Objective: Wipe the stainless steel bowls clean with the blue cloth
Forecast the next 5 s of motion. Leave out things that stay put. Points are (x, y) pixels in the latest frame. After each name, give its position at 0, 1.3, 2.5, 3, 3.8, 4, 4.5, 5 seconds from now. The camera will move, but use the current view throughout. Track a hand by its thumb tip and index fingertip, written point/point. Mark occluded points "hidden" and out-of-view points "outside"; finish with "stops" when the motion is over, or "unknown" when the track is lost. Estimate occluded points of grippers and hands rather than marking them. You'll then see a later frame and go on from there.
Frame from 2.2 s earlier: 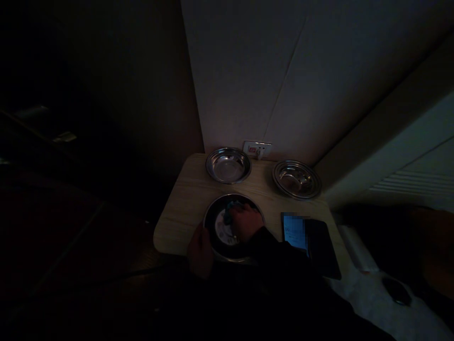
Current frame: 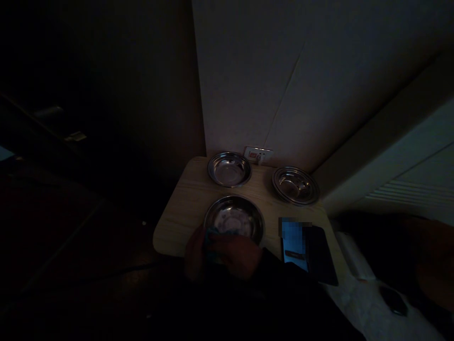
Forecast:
blue cloth: (215, 241) (233, 234) (223, 236) (224, 236) (234, 210) (238, 226) (227, 237) (232, 235)
right hand: (220, 256)/(204, 251) (237, 249)/(226, 244) (219, 260)/(213, 241) (224, 253)/(216, 242) (233, 221)/(229, 214) (232, 240)/(232, 239) (225, 263)/(219, 248) (226, 265)/(220, 246)

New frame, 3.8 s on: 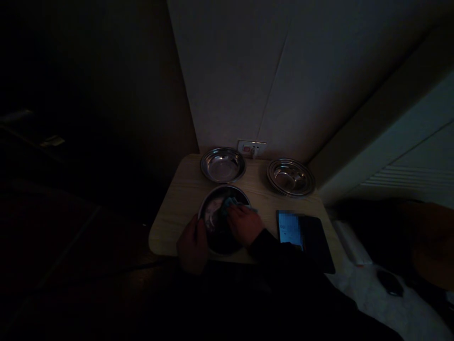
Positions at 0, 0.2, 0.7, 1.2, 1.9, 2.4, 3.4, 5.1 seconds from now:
blue cloth: (229, 207) (233, 222) (222, 234) (228, 231) (225, 233) (218, 216) (242, 193) (211, 234)
left hand: (201, 222)/(200, 214) (199, 221)/(199, 214) (200, 220)/(201, 213) (199, 214)/(200, 210) (201, 222)/(199, 213) (205, 219)/(205, 211) (210, 213)/(211, 207) (194, 217)/(203, 214)
right hand: (228, 218)/(224, 210) (228, 236)/(228, 235) (221, 260)/(215, 245) (223, 262)/(216, 243) (224, 257)/(218, 242) (213, 233)/(206, 217) (240, 214)/(231, 209) (216, 243)/(207, 242)

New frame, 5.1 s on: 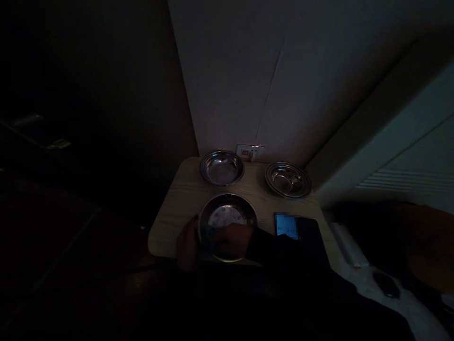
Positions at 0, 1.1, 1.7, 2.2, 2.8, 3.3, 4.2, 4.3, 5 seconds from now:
blue cloth: (209, 236) (230, 227) (216, 233) (203, 236) (216, 245) (233, 229) (258, 198) (249, 207) (240, 202)
left hand: (193, 219)/(201, 217) (197, 224)/(201, 222) (195, 223)/(198, 221) (194, 222)/(202, 224) (200, 223)/(205, 222) (199, 224)/(204, 224) (202, 221)/(206, 222) stops
right hand: (214, 245)/(205, 244) (236, 246)/(230, 249) (223, 245)/(216, 245) (204, 249)/(195, 244) (220, 253)/(211, 254) (233, 234)/(231, 232) (265, 206)/(255, 197) (259, 214)/(249, 206) (243, 206)/(237, 204)

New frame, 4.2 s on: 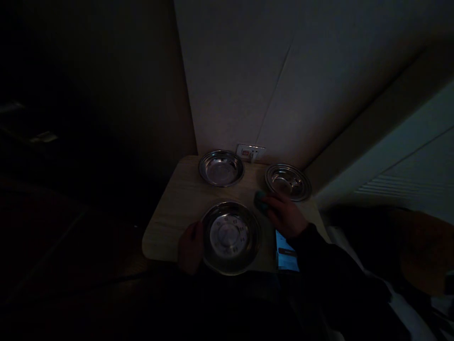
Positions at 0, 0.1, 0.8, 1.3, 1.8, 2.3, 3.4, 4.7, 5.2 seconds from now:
blue cloth: (260, 201) (251, 209) (241, 204) (257, 221) (246, 206) (231, 199) (195, 192) (264, 214) (254, 211)
large stainless steel bowl: (231, 237) (231, 237) (230, 238) (230, 238) (230, 236) (227, 235) (226, 235) (214, 225) (224, 220)
left hand: (202, 223)/(205, 224) (201, 223)/(205, 223) (202, 222)/(204, 219) (203, 221)/(207, 219) (202, 220)/(206, 216) (203, 217)/(207, 213) (200, 216)/(205, 214) (181, 227)/(184, 222) unknown
right hand: (268, 209)/(258, 200) (260, 217)/(251, 209) (244, 208)/(238, 206) (261, 227)/(254, 224) (250, 211)/(244, 209) (237, 204)/(231, 204) (203, 197)/(195, 196) (266, 214)/(261, 204) (246, 228)/(238, 219)

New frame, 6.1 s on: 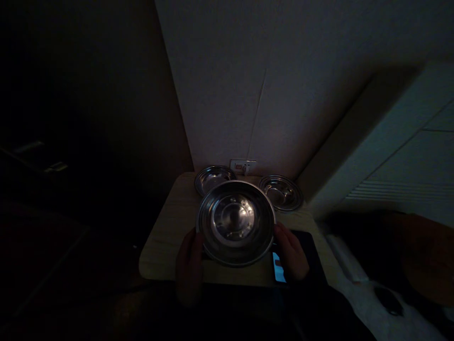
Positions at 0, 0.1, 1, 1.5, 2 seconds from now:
large stainless steel bowl: (236, 223) (239, 221) (247, 207) (242, 204) (245, 202)
left hand: (198, 234)/(199, 226) (202, 232)/(203, 224) (233, 217)/(232, 213) (225, 213)/(226, 207) (236, 217)/(232, 209)

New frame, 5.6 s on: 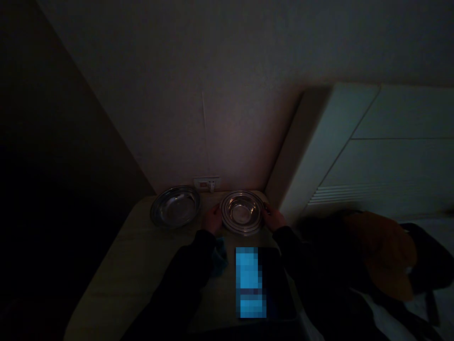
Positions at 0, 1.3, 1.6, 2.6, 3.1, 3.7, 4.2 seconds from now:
blue cloth: (219, 258) (219, 258) (219, 258) (185, 279) (170, 292) (162, 291) (162, 283)

